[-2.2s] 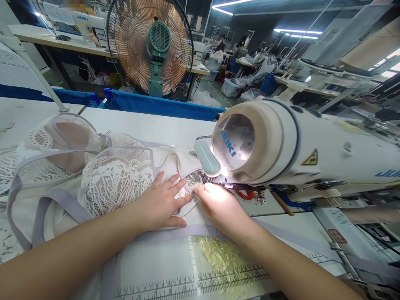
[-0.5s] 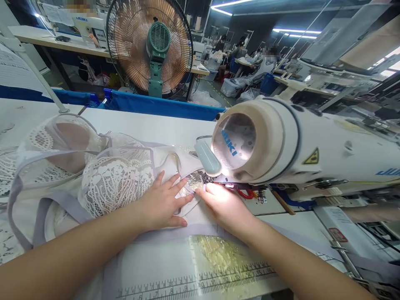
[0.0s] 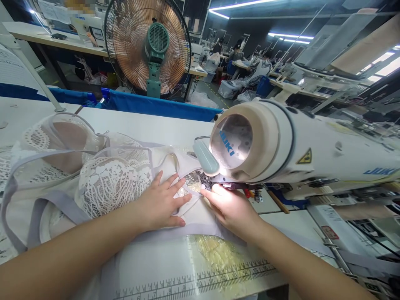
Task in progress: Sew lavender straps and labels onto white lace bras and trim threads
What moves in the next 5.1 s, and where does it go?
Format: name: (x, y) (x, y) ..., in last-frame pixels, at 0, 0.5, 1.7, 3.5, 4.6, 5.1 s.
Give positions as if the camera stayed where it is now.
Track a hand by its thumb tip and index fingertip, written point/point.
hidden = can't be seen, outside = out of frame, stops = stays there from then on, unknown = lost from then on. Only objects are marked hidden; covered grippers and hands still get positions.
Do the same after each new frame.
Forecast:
white lace bra with lavender trim: (116, 182) (115, 182) (117, 182) (113, 189) (115, 191) (115, 186)
long lavender elastic strap: (297, 239) (297, 239) (297, 239) (268, 223) (306, 242) (292, 242)
left hand: (187, 224)/(191, 196) (187, 223)/(190, 197) (187, 224)/(191, 197) (185, 217)/(175, 223) (181, 187)/(180, 191) (178, 195)/(179, 200)
right hand: (211, 199)/(201, 193) (210, 199)/(202, 197) (216, 205)/(204, 198) (275, 219)/(263, 216) (205, 197)/(198, 199) (197, 195)/(194, 198)

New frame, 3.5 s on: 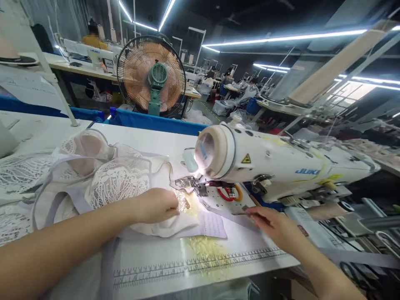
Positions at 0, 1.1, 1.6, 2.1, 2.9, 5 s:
long lavender elastic strap: (247, 220) (268, 227) (257, 226) (254, 242) (222, 215) (227, 220)
left hand: (177, 210)/(169, 215) (176, 189)/(175, 192) (173, 195)/(174, 200) (175, 197)/(174, 199) (174, 184)/(173, 188) unknown
right hand: (251, 216)/(244, 215) (195, 197)/(189, 199) (189, 196)/(186, 199) (188, 190)/(186, 194) (216, 207)/(212, 208) (231, 225)/(241, 230)

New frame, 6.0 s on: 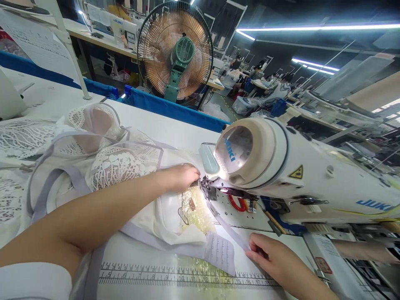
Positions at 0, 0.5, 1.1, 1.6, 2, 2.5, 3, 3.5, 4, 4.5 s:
white lace bra with lavender trim: (120, 167) (124, 166) (124, 167) (123, 166) (122, 166) (122, 168) (122, 168) (123, 169) (124, 170) (130, 175)
long lavender elastic strap: (241, 242) (240, 241) (243, 241) (243, 242) (244, 241) (250, 244) (252, 241) (270, 250) stops
left hand: (190, 183)/(199, 183) (200, 182)/(200, 180) (204, 178)/(204, 176) (206, 179)/(202, 176) (206, 179)/(201, 176) (198, 180)/(199, 181) unknown
right hand: (248, 250)/(259, 258) (250, 250)/(259, 257) (252, 246)/(257, 254) (255, 247)/(255, 251) (255, 247)/(254, 250) (255, 247)/(250, 244) (251, 253)/(242, 239) (220, 270)/(207, 255) (210, 259)/(201, 243) (207, 272)/(201, 250)

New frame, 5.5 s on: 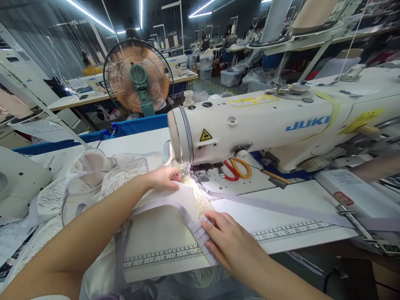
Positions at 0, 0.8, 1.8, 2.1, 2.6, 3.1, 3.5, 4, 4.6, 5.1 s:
white lace bra with lavender trim: (120, 182) (123, 187) (126, 193) (129, 192) (129, 188) (131, 189) (130, 189) (130, 185) (132, 182) (135, 183)
left hand: (178, 190)/(177, 183) (159, 199)/(160, 204) (190, 204)/(194, 191) (193, 201)/(193, 188) (193, 195)/(190, 186) (194, 195)/(189, 185) (193, 198)/(189, 192) (194, 197)/(192, 184) (193, 193)/(194, 187) (191, 205)/(197, 196)
right hand: (213, 239)/(201, 225) (210, 240)/(206, 231) (202, 225)/(201, 219) (225, 242)/(208, 226) (216, 217)/(209, 217) (214, 242)/(203, 224) (208, 235)/(202, 223) (218, 224)/(209, 220) (220, 217)/(210, 208) (223, 203)/(213, 197)

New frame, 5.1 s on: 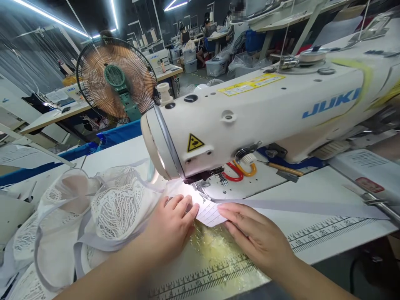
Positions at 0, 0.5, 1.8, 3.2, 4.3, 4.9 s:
white lace bra with lavender trim: (119, 210) (119, 206) (127, 190) (122, 189) (92, 243) outside
left hand: (193, 223)/(199, 208) (189, 210)/(193, 199) (185, 202)/(193, 194) (183, 208)/(179, 205) (118, 298)/(132, 263) outside
right hand: (231, 219)/(216, 213) (222, 222)/(210, 216) (219, 217)/(204, 212) (210, 225)/(199, 226) (237, 290)/(228, 272) outside

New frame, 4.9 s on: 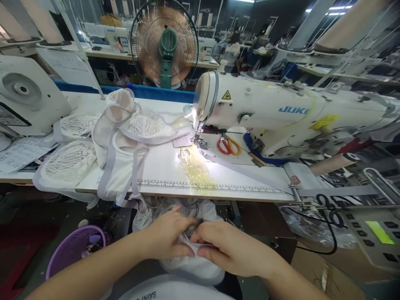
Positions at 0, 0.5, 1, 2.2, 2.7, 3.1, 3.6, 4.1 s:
white lace bra with lavender trim: (191, 254) (163, 220) (157, 159) (155, 158) (118, 166) (142, 154) (127, 143) (129, 136)
right hand: (201, 249)/(194, 247) (218, 177)/(206, 183) (206, 141)/(207, 145) (208, 143)/(206, 147) (213, 159)/(208, 167) (187, 152)/(188, 154) (197, 158)/(196, 154) (195, 168)/(190, 167)

